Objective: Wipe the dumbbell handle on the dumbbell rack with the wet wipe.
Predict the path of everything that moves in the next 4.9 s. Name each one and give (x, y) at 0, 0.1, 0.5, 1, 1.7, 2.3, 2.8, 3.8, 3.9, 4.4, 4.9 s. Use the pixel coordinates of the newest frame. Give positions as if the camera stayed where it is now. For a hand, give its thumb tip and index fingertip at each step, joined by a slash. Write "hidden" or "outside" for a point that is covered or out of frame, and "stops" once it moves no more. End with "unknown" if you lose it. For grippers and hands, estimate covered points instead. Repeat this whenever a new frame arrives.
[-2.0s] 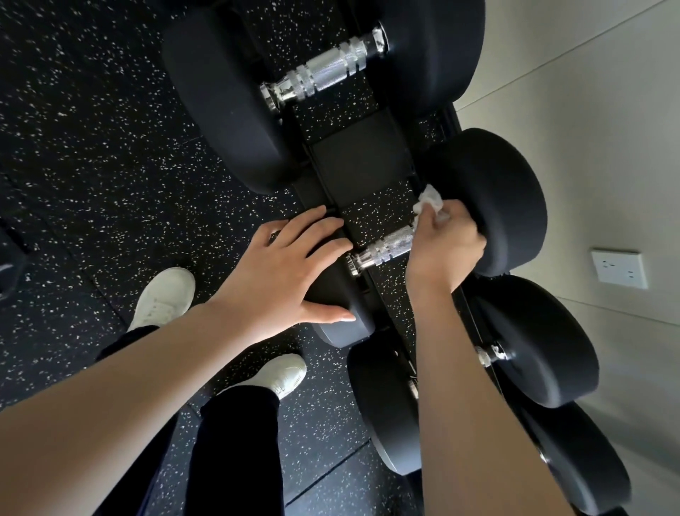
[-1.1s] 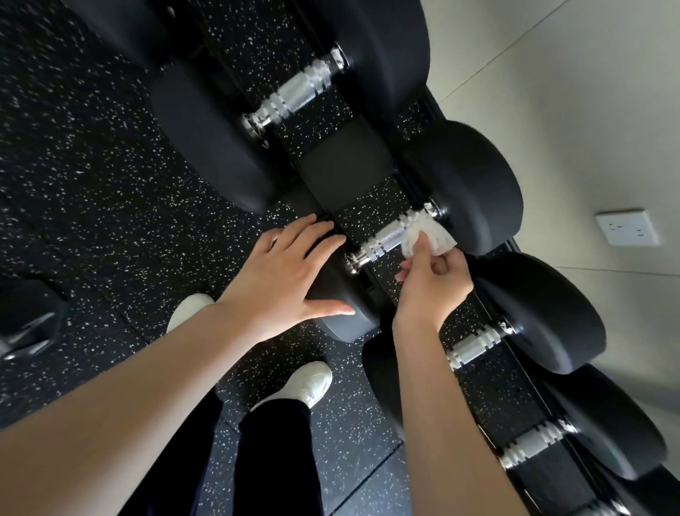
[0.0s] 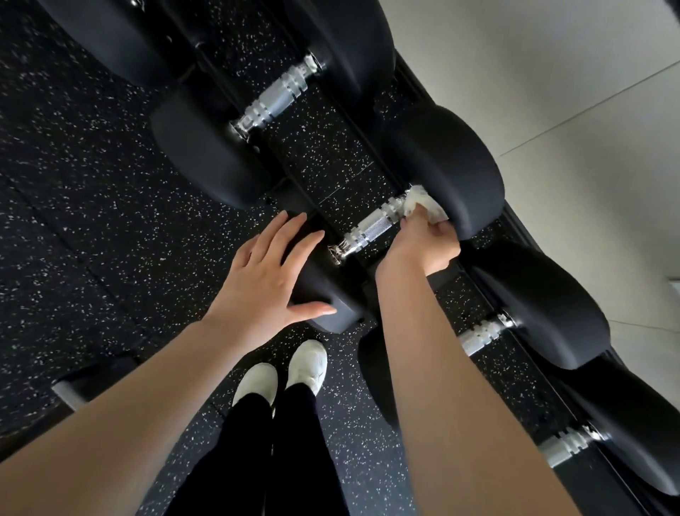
white wet wipe: (423, 202) (421, 200) (414, 201) (346, 253) (362, 254) (418, 218) (406, 213) (361, 257) (361, 259) (344, 244) (343, 243)
right hand: (420, 210)/(416, 212) (422, 205)/(415, 207) (407, 196)/(411, 204) (333, 251)/(347, 257) (357, 259)/(364, 248) (407, 215)/(413, 213) (394, 218)/(393, 201) (344, 271)/(349, 258) (345, 272)/(351, 256) (334, 242)/(341, 242) (328, 239)/(331, 240)

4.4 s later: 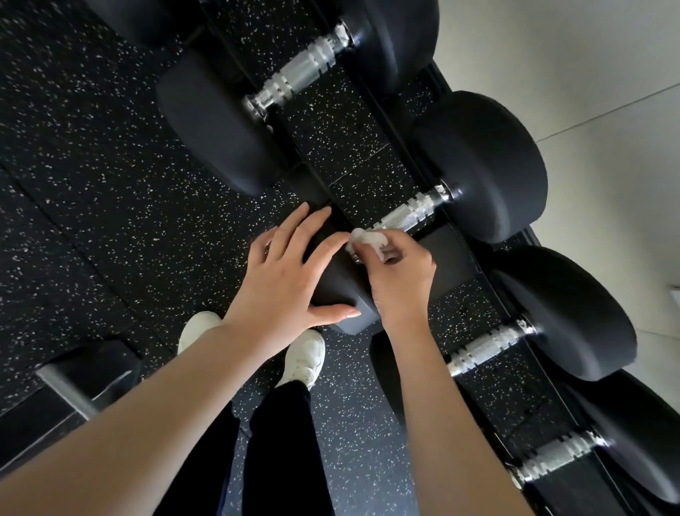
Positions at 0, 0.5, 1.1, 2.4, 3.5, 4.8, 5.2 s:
white wet wipe: (368, 241) (366, 239) (416, 180) (363, 108) (322, 61) (295, 112) (292, 113)
left hand: (352, 305)/(338, 235) (353, 304)/(342, 232) (353, 304)/(341, 235) (270, 138)/(244, 74) (230, 114)/(224, 65) stops
right hand: (358, 239)/(364, 238) (350, 235)/(353, 236) (414, 177)/(416, 189) (357, 95)/(356, 112) (312, 52)/(324, 63) (284, 103)/(293, 100) (273, 105)/(286, 100)

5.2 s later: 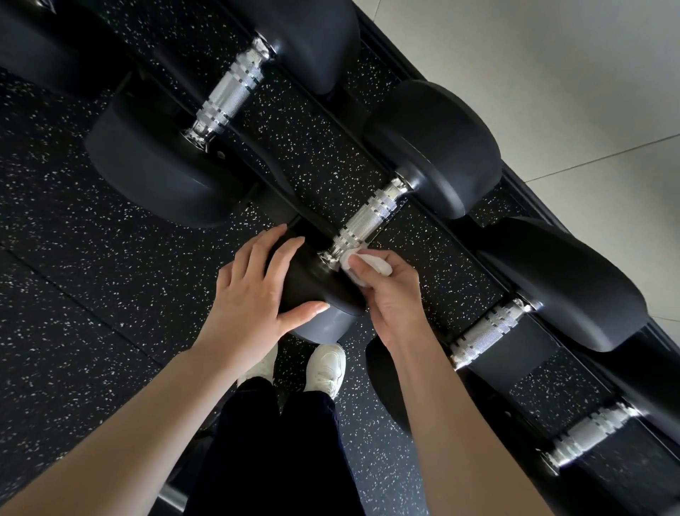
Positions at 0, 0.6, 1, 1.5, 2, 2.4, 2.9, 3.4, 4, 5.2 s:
white wet wipe: (367, 265) (397, 231) (416, 212) (403, 212) (381, 240) (370, 249) (365, 265) (354, 268) (330, 241) (351, 233)
right hand: (347, 261)/(358, 254) (382, 228)/(393, 221) (402, 200)/(412, 195) (387, 214)/(392, 197) (369, 238)/(364, 221) (357, 251)/(357, 233) (345, 268)/(341, 255) (334, 269)/(342, 264) (323, 245)/(326, 242) (348, 242)/(350, 220)

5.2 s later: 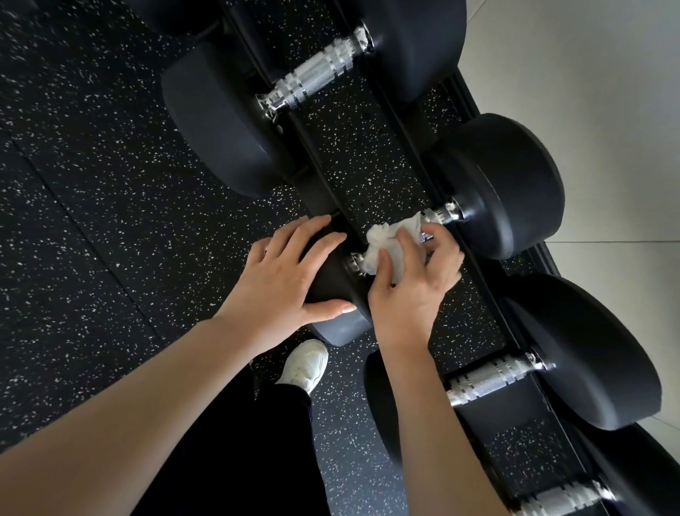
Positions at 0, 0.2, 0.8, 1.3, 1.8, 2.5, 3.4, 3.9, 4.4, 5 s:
white wet wipe: (391, 244) (389, 244) (370, 242) (428, 202) (415, 208) (367, 241) (346, 108) (354, 33) (289, 78) (275, 97)
left hand: (350, 300)/(340, 235) (349, 300)/(339, 234) (350, 299)/(339, 235) (350, 300)/(339, 233) (351, 301)/(340, 234) (352, 301)/(332, 227) (240, 128)/(222, 63) (225, 100)/(232, 49) (227, 104)/(233, 54) (225, 101)/(232, 47)
right hand: (385, 252)/(394, 231) (387, 253)/(387, 226) (373, 255)/(373, 235) (426, 211)/(432, 196) (405, 216)/(408, 197) (368, 252)/(353, 237) (351, 117)/(357, 92) (350, 39)/(363, 31) (287, 90)/(292, 80) (266, 106)/(272, 115)

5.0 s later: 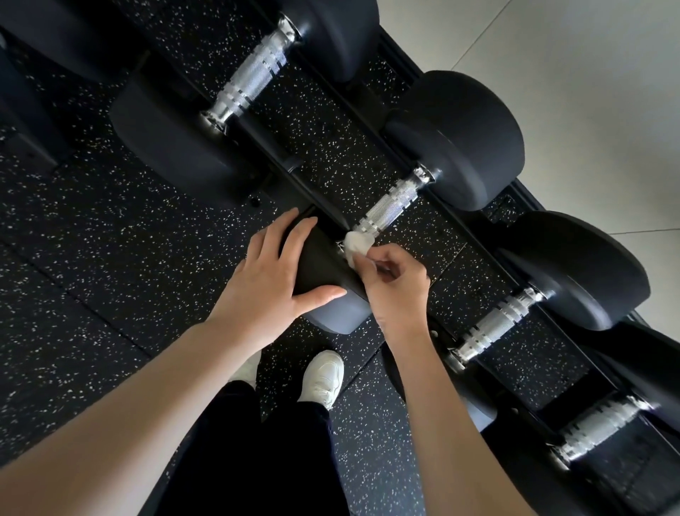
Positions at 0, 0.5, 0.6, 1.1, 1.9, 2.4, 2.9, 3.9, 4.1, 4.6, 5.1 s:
white wet wipe: (358, 246) (366, 248) (375, 247) (425, 196) (422, 203) (375, 249) (365, 256) (360, 212) (390, 182) (412, 176) (407, 236)
right hand: (353, 255)/(360, 261) (354, 258)/(369, 259) (363, 251)/(375, 251) (419, 193)/(432, 191) (411, 202)/(426, 212) (369, 249)/(386, 252) (355, 259)/(361, 251) (350, 203)/(357, 204) (383, 173)/(388, 172) (418, 165)/(420, 166) (406, 224)/(409, 223)

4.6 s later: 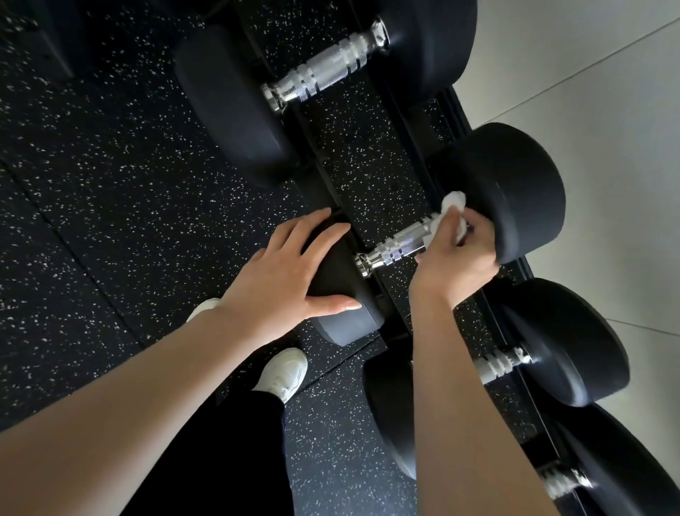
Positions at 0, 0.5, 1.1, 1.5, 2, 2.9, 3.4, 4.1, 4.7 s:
white wet wipe: (450, 214) (433, 270) (392, 127) (382, 41) (367, 29) (294, 106) (344, 77) (366, 70) (313, 104)
left hand: (358, 302)/(347, 220) (363, 300)/(342, 217) (261, 122)/(240, 37) (235, 104)/(240, 47) (230, 102)/(249, 47) (233, 108)/(249, 42) stops
right hand: (461, 206)/(461, 206) (436, 258)/(439, 259) (395, 115)/(398, 117) (384, 35)/(386, 32) (372, 27)/(374, 29) (286, 108)/(291, 105) (334, 71)/(346, 75) (373, 60)/(374, 55) (312, 100)/(318, 95)

